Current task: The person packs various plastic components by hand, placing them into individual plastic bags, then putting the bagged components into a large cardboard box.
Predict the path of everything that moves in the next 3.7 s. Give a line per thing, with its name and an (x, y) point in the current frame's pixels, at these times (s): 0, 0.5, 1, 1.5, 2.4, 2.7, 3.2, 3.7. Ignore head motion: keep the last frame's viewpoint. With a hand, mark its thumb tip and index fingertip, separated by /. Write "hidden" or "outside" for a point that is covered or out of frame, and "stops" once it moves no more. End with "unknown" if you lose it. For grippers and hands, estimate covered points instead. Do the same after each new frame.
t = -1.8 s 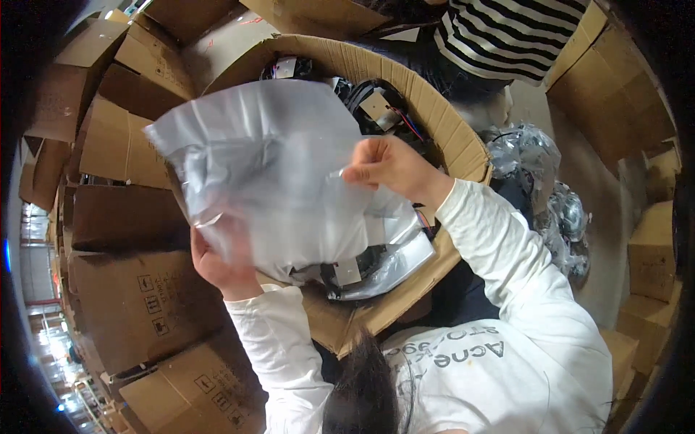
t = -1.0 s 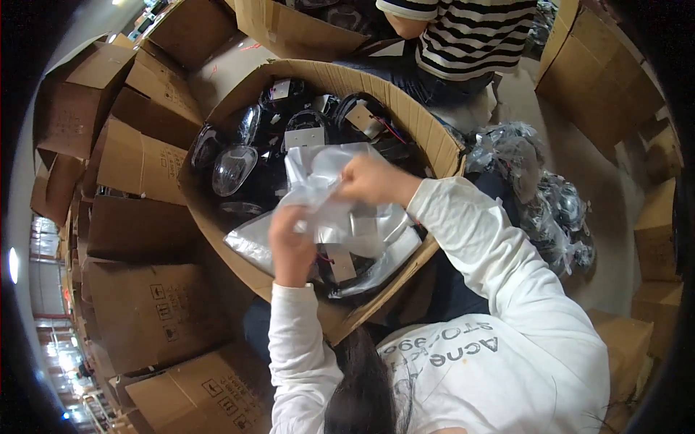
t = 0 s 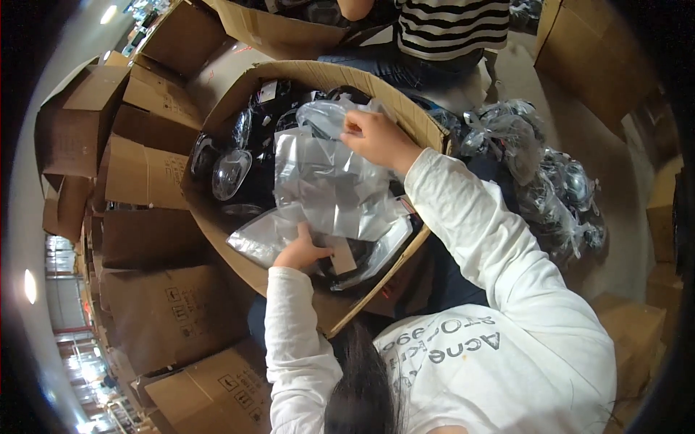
clear plastic bag: (331, 119) (371, 97) (347, 141) (345, 179) (362, 190) (356, 194) (338, 208) (267, 254)
black headlight with clear lens: (340, 256) (351, 238) (288, 216) (311, 136) (334, 140) (333, 146) (254, 185) (240, 228)
left hand: (330, 251)/(307, 232) (349, 248)/(325, 214) (247, 202)/(242, 178) (288, 166)/(286, 162) (292, 142)/(295, 146) (272, 166)/(261, 163) (293, 213)/(280, 205) (205, 255)/(211, 198)
right hand: (347, 136)/(351, 133) (422, 49)/(451, 14) (328, 145)/(296, 149) (321, 123)/(328, 104) (344, 134)/(357, 109) (341, 139)/(351, 117) (300, 169)/(295, 155) (298, 175)/(280, 170)

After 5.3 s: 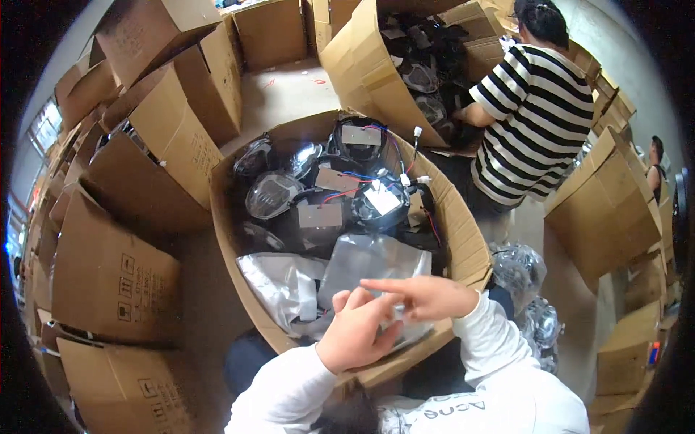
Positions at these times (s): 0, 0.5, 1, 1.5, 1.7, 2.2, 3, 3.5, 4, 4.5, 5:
clear plastic bag: (393, 315) (406, 288) (407, 295) (532, 253) (631, 248) (524, 321) hidden hidden hidden hidden hidden
black headlight with clear lens: (391, 321) (405, 302) (402, 299) (525, 251) (631, 246) (521, 323) hidden hidden hidden hidden hidden
stack of clear plastic bags: (371, 266) (371, 266) (371, 266) (371, 266) (371, 266) (371, 266) (376, 275) (383, 276) (390, 229) (399, 240) (357, 267)
clear plastic bag: hidden hidden hidden hidden hidden hidden (379, 272) (387, 273) (395, 227) (408, 237) (413, 240)
left hand: (394, 328)/(400, 308) (369, 308)/(385, 281) (427, 385)/(438, 380) (399, 312)/(397, 283) (405, 327)/(404, 297) (375, 318)/(373, 282) (369, 330)/(366, 320) (367, 306)/(364, 295) (353, 267)/(360, 251) (386, 277)/(385, 265) (319, 261)/(309, 267)
right hand: (408, 317)/(364, 276) (426, 257)/(422, 265) (415, 267)/(404, 256) (605, 256)/(591, 253) (577, 269)/(574, 264) (531, 311)/(531, 308) outside (421, 249)/(424, 262) (422, 232)/(423, 242) (412, 257)/(415, 261) (487, 210)/(497, 215)

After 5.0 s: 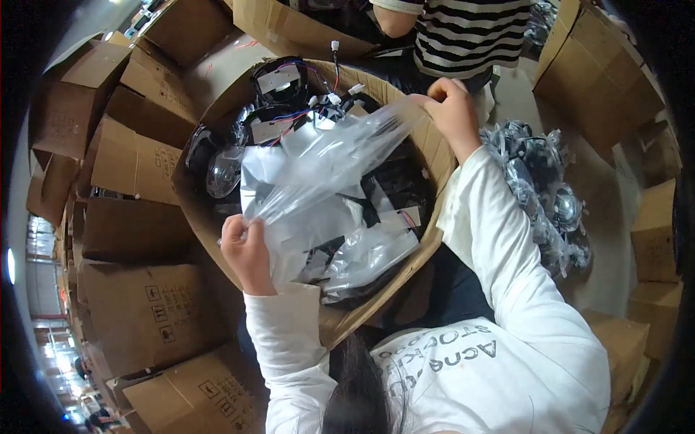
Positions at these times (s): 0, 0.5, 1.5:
clear plastic bag: (337, 163) (372, 157) (398, 155)
black headlight with wires: (265, 175) (265, 175) (269, 193)
left hand: (260, 222)/(253, 231) (296, 256)/(290, 248) (197, 133)/(212, 137)
right hand: (418, 98)/(434, 98) (408, 96)/(405, 78) (357, 196)/(337, 142)

